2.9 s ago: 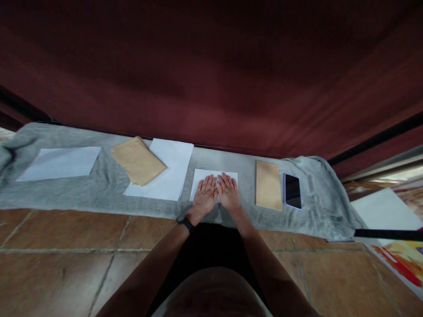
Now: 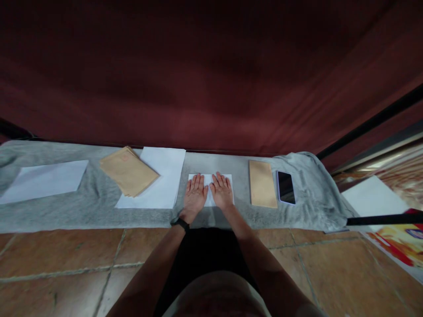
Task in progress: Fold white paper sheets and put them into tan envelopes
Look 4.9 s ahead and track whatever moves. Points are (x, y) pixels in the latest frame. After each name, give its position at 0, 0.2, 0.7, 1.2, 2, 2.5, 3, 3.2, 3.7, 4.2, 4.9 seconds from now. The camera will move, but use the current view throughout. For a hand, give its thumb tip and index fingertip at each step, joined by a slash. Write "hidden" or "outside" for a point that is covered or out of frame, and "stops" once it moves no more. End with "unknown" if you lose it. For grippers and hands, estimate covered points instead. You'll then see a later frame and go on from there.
left hand: (205, 188)/(202, 177) (204, 188)/(198, 177) (198, 197)/(192, 185) (203, 212)/(202, 197) (199, 216)/(195, 201) (210, 198)/(212, 186) (208, 187)/(207, 176) (205, 186)/(201, 175) (196, 197)/(189, 186) (190, 186)/(192, 182) (197, 196)/(193, 178)
right hand: (212, 186)/(213, 177) (215, 185)/(218, 176) (227, 190)/(230, 180) (223, 201)/(225, 188) (226, 212)/(230, 198) (213, 196)/(212, 187) (215, 185)/(216, 176) (218, 184)/(222, 174) (219, 201)/(222, 188) (217, 198)/(214, 187) (238, 204)/(240, 198)

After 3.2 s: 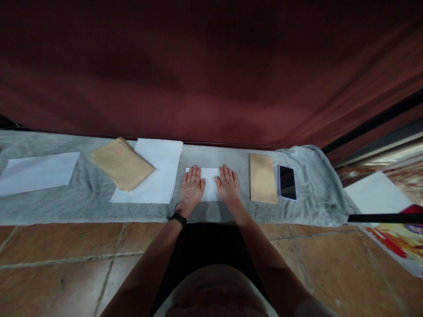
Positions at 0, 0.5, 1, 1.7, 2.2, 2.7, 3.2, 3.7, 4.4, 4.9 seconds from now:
left hand: (202, 180)/(199, 169) (193, 192)/(186, 180) (186, 182)/(189, 177) (195, 191)/(190, 172) (204, 190)/(201, 175) (213, 190)/(212, 178) (208, 188)/(204, 175) (206, 187)/(206, 176) (210, 185)/(212, 173) (209, 196)/(213, 184)
right hand: (217, 178)/(220, 168) (217, 196)/(220, 183) (215, 194)/(211, 182) (237, 200)/(239, 193) (214, 192)/(213, 182) (213, 191)/(212, 178) (221, 185)/(226, 174) (209, 194)/(209, 182) (209, 212)/(205, 200) (210, 217)/(205, 205)

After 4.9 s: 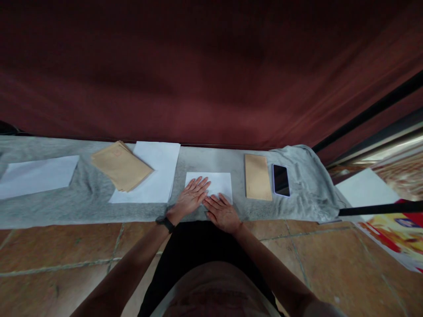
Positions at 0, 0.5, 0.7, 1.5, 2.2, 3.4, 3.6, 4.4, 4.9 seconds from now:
left hand: (205, 195)/(210, 183) (209, 205)/(214, 194) (218, 197)/(223, 187) (224, 196)/(232, 190) (215, 219)/(220, 208) (206, 188)/(207, 176) (203, 188)/(199, 175) (197, 199)/(189, 185) (196, 200)/(189, 186)
right hand: (206, 215)/(202, 203) (209, 220)/(204, 209) (210, 221)/(204, 208) (213, 222)/(205, 216) (214, 198)/(209, 191) (211, 187)/(212, 177) (214, 186)/(217, 176) (229, 196)/(232, 188) (228, 195)/(227, 197)

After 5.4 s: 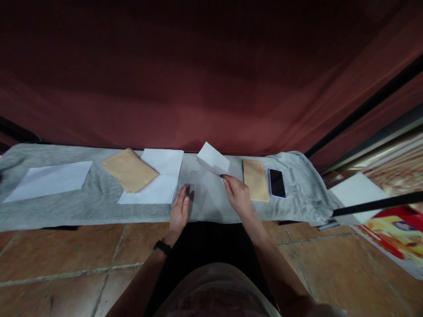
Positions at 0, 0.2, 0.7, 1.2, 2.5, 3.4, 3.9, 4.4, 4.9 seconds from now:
folded white paper sheet: (212, 166) (208, 190) (208, 201) (208, 200) (209, 198) (210, 190) stops
left hand: (186, 200)/(186, 188) (178, 199)/(180, 187) (216, 201)/(221, 195) (199, 200)/(203, 191) (193, 215)/(201, 210) (196, 202)/(199, 203) (195, 197)/(196, 192) (196, 197)/(195, 187) (215, 201)/(217, 188)
right hand: (225, 183)/(220, 179) (217, 207)/(210, 204) (226, 224)/(213, 212) (230, 216)/(217, 206) (230, 211)/(222, 206) (226, 200)/(223, 201) (225, 195)/(224, 194) (224, 194)/(226, 187) (223, 195)/(223, 188)

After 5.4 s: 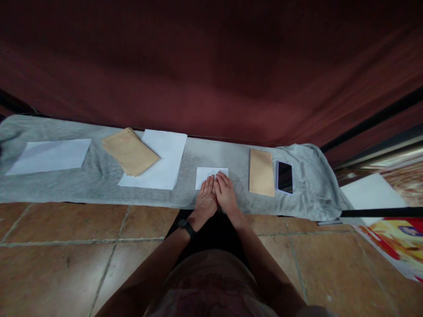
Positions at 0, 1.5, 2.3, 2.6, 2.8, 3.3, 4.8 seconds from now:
left hand: (216, 195)/(217, 181) (214, 183)/(209, 171) (211, 184)/(205, 172) (206, 185)/(201, 172) (205, 185)/(200, 172) (224, 192)/(226, 182) (217, 201)/(218, 185)
right hand: (217, 184)/(215, 177) (221, 184)/(222, 173) (217, 182)/(220, 171) (221, 183)/(225, 172) (225, 185)/(228, 173) (223, 200)/(222, 190) (224, 200)/(222, 190)

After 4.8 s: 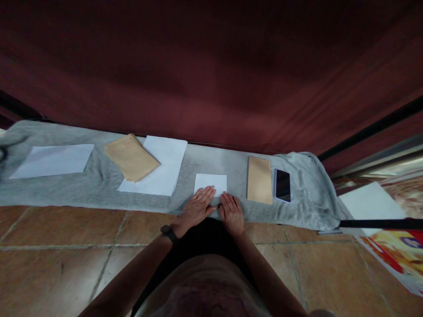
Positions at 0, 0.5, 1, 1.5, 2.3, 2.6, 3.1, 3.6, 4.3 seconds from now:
left hand: (215, 208)/(216, 192) (206, 211)/(207, 194) (207, 212)/(205, 197) (207, 212)/(207, 196) (200, 201)/(204, 192) (196, 199)/(207, 194) (198, 185)/(198, 185) (198, 189)/(196, 176) (207, 195)/(204, 183)
right hand: (222, 207)/(220, 197) (217, 203)/(216, 194) (202, 190)/(201, 180) (215, 187)/(217, 177) (221, 200)/(220, 189) (218, 199)/(217, 188) (226, 189)/(223, 188) (226, 184)/(225, 182) (212, 195)/(214, 184)

